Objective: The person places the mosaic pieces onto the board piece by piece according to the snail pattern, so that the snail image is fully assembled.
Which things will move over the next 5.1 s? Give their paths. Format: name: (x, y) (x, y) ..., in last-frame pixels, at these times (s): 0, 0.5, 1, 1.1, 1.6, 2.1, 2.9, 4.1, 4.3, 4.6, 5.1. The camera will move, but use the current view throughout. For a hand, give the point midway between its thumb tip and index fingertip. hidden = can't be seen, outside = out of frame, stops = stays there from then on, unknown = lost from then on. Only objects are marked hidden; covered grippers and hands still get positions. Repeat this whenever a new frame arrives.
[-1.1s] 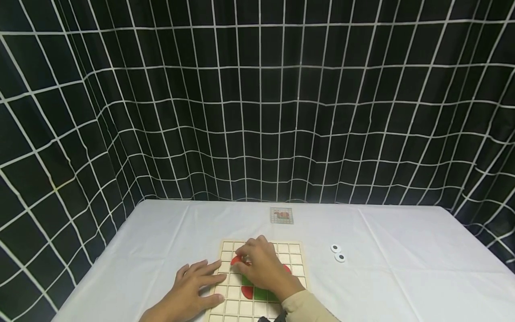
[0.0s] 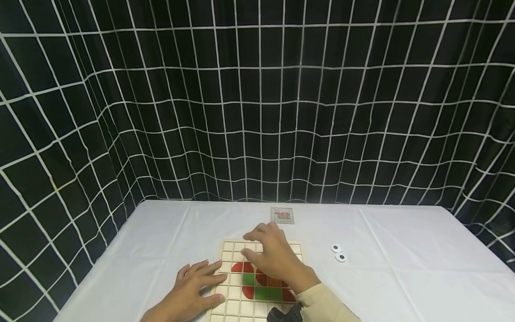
white round eye piece: (341, 258) (341, 258) (341, 258) (341, 258) (341, 258) (341, 258) (341, 257) (309, 226) (299, 221) (279, 220) (257, 234)
right hand: (256, 237) (283, 214) (312, 208) (318, 209) (341, 214) (343, 233) (343, 247) (315, 221) (305, 216) (288, 215) (267, 228)

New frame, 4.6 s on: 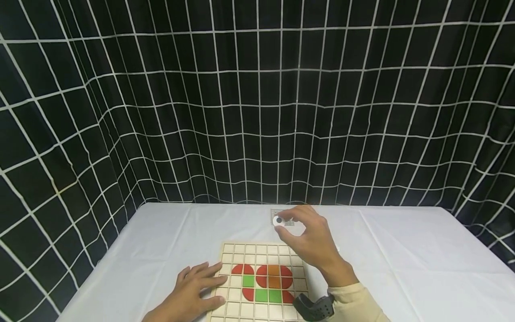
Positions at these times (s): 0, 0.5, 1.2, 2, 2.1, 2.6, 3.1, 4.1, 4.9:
white round eye piece: (278, 221) (257, 236) (251, 256) stops
white round eye piece: (335, 248) (335, 248) (335, 248) (335, 248) (335, 248) (335, 248) (335, 248) (334, 247) (324, 230)
right hand: (287, 217) (267, 229) (261, 247) (269, 235) (275, 228) (313, 206) (334, 211) (336, 238) (326, 225)

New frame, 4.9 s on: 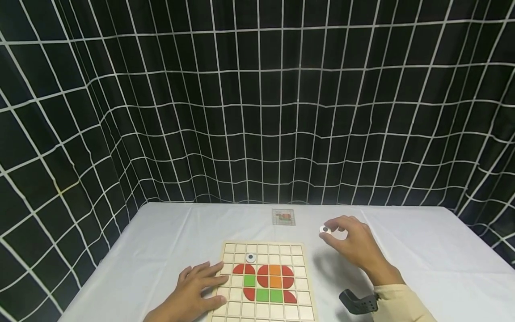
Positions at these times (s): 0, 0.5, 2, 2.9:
white round eye piece: (325, 230) (300, 218) (239, 255) (239, 257)
right hand: (328, 224) (305, 214) (250, 246) (259, 233)

